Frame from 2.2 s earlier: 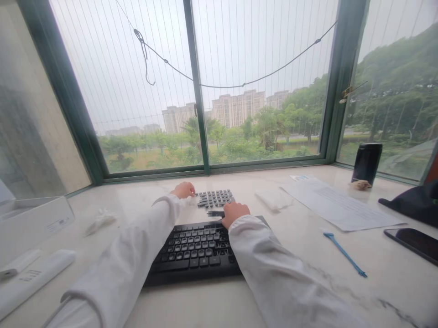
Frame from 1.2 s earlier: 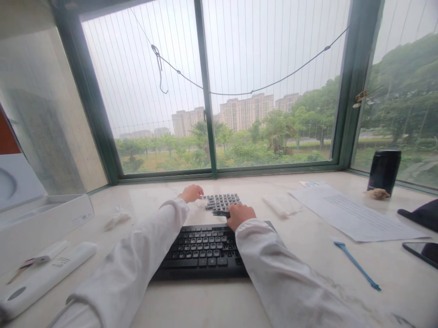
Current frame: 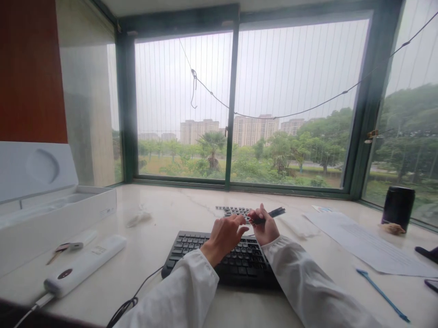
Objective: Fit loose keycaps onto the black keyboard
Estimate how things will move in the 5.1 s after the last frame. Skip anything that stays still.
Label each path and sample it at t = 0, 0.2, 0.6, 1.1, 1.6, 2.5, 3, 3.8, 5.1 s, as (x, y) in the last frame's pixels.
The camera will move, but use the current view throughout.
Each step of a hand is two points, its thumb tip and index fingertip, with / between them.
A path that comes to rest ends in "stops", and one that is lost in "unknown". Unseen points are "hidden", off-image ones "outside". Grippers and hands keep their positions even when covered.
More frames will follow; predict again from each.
dark keycap puller with brush: (271, 215) (271, 215) (271, 213) (272, 216) (273, 210) (264, 216) (257, 215) (245, 229) (242, 235)
left hand: (248, 229)/(244, 223) (249, 231)/(246, 226) (245, 228)/(243, 223) (246, 229)/(244, 225) (246, 243)/(245, 239) (245, 246)/(245, 243) (247, 248)/(245, 243) (243, 245)/(241, 243) (241, 240)/(236, 243)
right hand: (262, 202)/(261, 218) (264, 201)/(262, 217) (265, 199)/(261, 216) (263, 202)/(262, 217) (259, 203)/(264, 219) (251, 210)/(258, 224) (245, 211)/(252, 227) (233, 225)/(240, 237) (234, 231)/(238, 238)

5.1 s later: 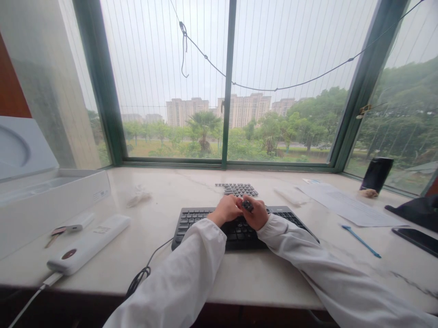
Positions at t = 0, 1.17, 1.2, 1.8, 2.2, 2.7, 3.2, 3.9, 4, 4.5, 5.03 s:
dark keycap puller with brush: (248, 206) (253, 194) (253, 194) (252, 193) (250, 197) (256, 195) stops
small black keycap: hidden (241, 196) (241, 197) (241, 198) (235, 195) (220, 189) (217, 184) (220, 186) stops
left hand: (245, 211)/(240, 213) (244, 198)/(243, 197) (244, 198)/(243, 197) (246, 202)/(242, 199) (238, 199)/(235, 195) (222, 190)/(219, 188) (219, 187)/(217, 184) (222, 188)/(219, 186) stops
right hand: (240, 203)/(244, 209) (246, 198)/(251, 204) (246, 198)/(251, 204) (245, 195)/(244, 201) (250, 199)/(252, 201) (259, 198)/(261, 199) stops

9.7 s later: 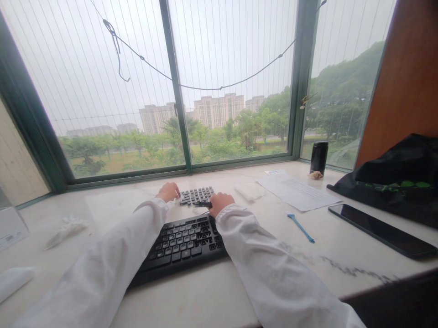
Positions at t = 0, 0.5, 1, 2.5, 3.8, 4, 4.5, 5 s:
dark keycap puller with brush: (204, 204) (203, 204) (207, 190) (212, 190) (208, 195) (205, 194) (191, 197) (179, 210)
left hand: (179, 198)/(179, 194) (179, 197)/(179, 194) (180, 194)/(180, 190) (189, 216)/(191, 218) (183, 230)/(187, 224) (183, 230)/(187, 223) stops
right hand: (209, 209)/(213, 208) (210, 209)/(212, 206) (206, 192)/(209, 200) (204, 182)/(204, 199) (197, 193)/(200, 204) (193, 194)/(197, 204) (180, 195)/(186, 208) (167, 212)/(174, 221)

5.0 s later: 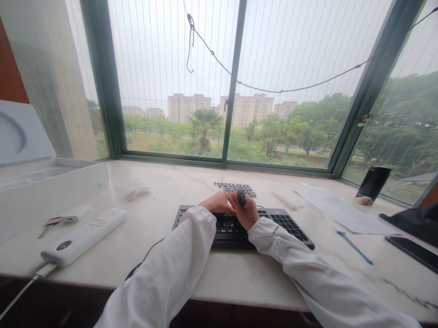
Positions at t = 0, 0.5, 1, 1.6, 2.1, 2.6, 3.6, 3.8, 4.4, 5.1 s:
dark keycap puller with brush: (242, 198) (242, 199) (245, 202) (250, 192) (249, 192) (247, 197) stops
small black keycap: hidden hidden hidden (235, 192) (238, 196) (223, 189) (217, 185) (218, 184) (218, 184) hidden
left hand: (237, 215)/(238, 209) (237, 215)/(238, 210) (237, 213)/(234, 211) (241, 197)/(238, 193) (243, 202)/(242, 196) (225, 192)/(224, 189) (218, 187)/(217, 184) (218, 187)/(217, 185) (217, 187)/(216, 184) (228, 191)/(225, 190)
right hand: (232, 196)/(235, 206) (232, 196)/(234, 205) (233, 196)/(237, 206) (242, 196)/(244, 199) (242, 198)/(242, 201) (254, 201)/(253, 202) stops

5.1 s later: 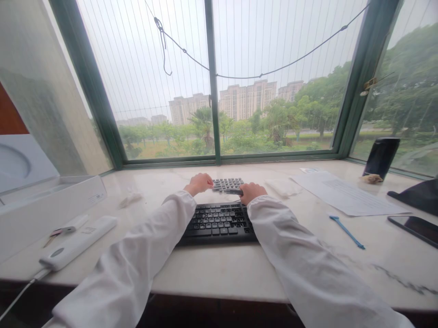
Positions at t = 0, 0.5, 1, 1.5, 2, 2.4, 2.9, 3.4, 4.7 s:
dark keycap puller with brush: (235, 191) (251, 173) (253, 182) (254, 185) (250, 185) (247, 186) (248, 185) (247, 185) (225, 198)
left hand: (214, 188)/(213, 187) (228, 208)/(224, 207) (233, 216)/(232, 212) (232, 215)/(232, 213) (232, 215)/(232, 213) (232, 214)/(232, 212) (232, 215)/(232, 211) (230, 211)/(230, 212) (228, 216)/(228, 208)
right hand: (242, 196)/(243, 195) (241, 172)/(246, 184) (242, 177)/(246, 191) (243, 180)/(246, 193) (238, 181)/(241, 194) (235, 183)/(237, 194) (236, 183)/(237, 193) (234, 182)/(237, 193) (214, 198)/(222, 209)

